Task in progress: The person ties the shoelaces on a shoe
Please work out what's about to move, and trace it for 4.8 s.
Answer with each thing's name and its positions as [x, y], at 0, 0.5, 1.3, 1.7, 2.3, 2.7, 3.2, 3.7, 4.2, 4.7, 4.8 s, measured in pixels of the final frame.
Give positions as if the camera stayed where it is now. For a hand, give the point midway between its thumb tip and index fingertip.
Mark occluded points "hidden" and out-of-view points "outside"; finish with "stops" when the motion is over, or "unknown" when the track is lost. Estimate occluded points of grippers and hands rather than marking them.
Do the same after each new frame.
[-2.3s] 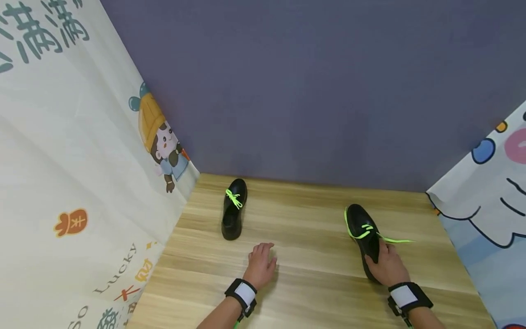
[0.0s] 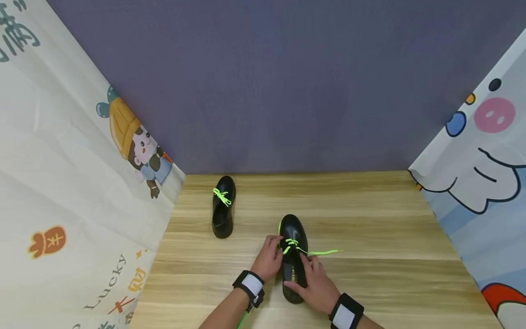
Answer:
left hand: [285, 244] [289, 248] [284, 255] [268, 245] [254, 244] [257, 234] [263, 222] [287, 231] [294, 231] stops
right hand: [297, 268] [303, 246] [306, 258] [323, 246] [338, 247] [334, 238] [327, 226] [306, 229] [295, 234] stops

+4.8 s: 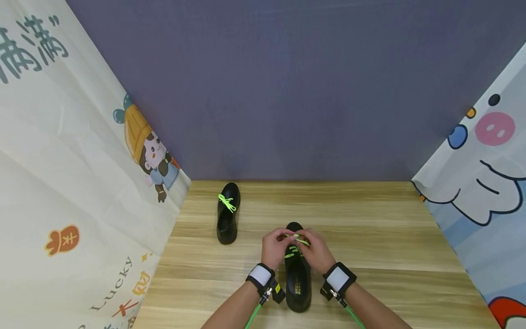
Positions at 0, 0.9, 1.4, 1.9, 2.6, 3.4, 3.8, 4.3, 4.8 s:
left hand: [297, 236] [297, 238] [297, 238] [285, 242] [266, 248] [256, 254] [261, 251] [289, 248] [291, 256]
right hand: [298, 241] [299, 248] [302, 244] [319, 242] [338, 245] [349, 249] [348, 241] [313, 247] [308, 259]

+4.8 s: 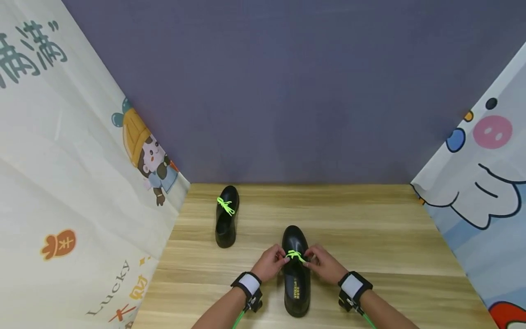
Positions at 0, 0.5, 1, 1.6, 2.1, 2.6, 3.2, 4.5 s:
left hand: [290, 260] [288, 261] [283, 261] [282, 253] [289, 244] [293, 241] stops
right hand: [307, 263] [309, 268] [313, 271] [313, 267] [308, 251] [304, 242] [301, 241] [297, 243]

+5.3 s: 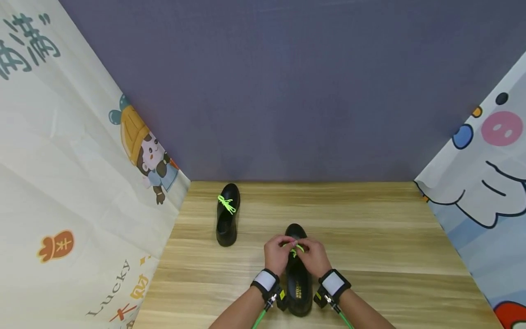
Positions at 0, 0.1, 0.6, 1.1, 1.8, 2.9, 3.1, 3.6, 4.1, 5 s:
left hand: [298, 243] [298, 242] [298, 243] [298, 244] [296, 247] [284, 251] [283, 252] [281, 253] [289, 253] [296, 249]
right hand: [298, 248] [299, 246] [301, 247] [297, 249] [298, 254] [309, 261] [310, 261] [312, 261] [310, 262] [307, 259]

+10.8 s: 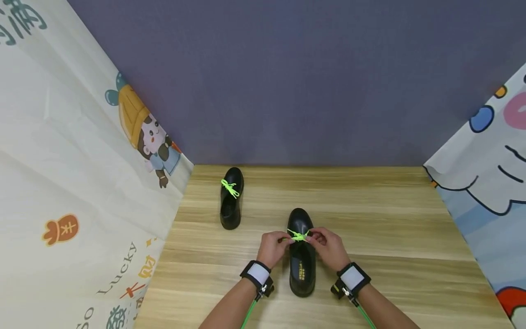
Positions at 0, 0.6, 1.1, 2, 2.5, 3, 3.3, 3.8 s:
black leather shoe: [302, 251] [302, 251] [303, 251] [298, 245] [286, 232] [276, 215] [271, 210] [264, 201]
neon green shoelace: [299, 237] [302, 237] [302, 238] [296, 231] [283, 217] [272, 203] [267, 196] [260, 188]
left hand: [297, 241] [298, 238] [324, 252] [312, 247] [299, 231] [287, 215] [281, 208] [272, 200]
right hand: [311, 237] [319, 231] [328, 227] [325, 237] [326, 240] [330, 243] [333, 246] [336, 249]

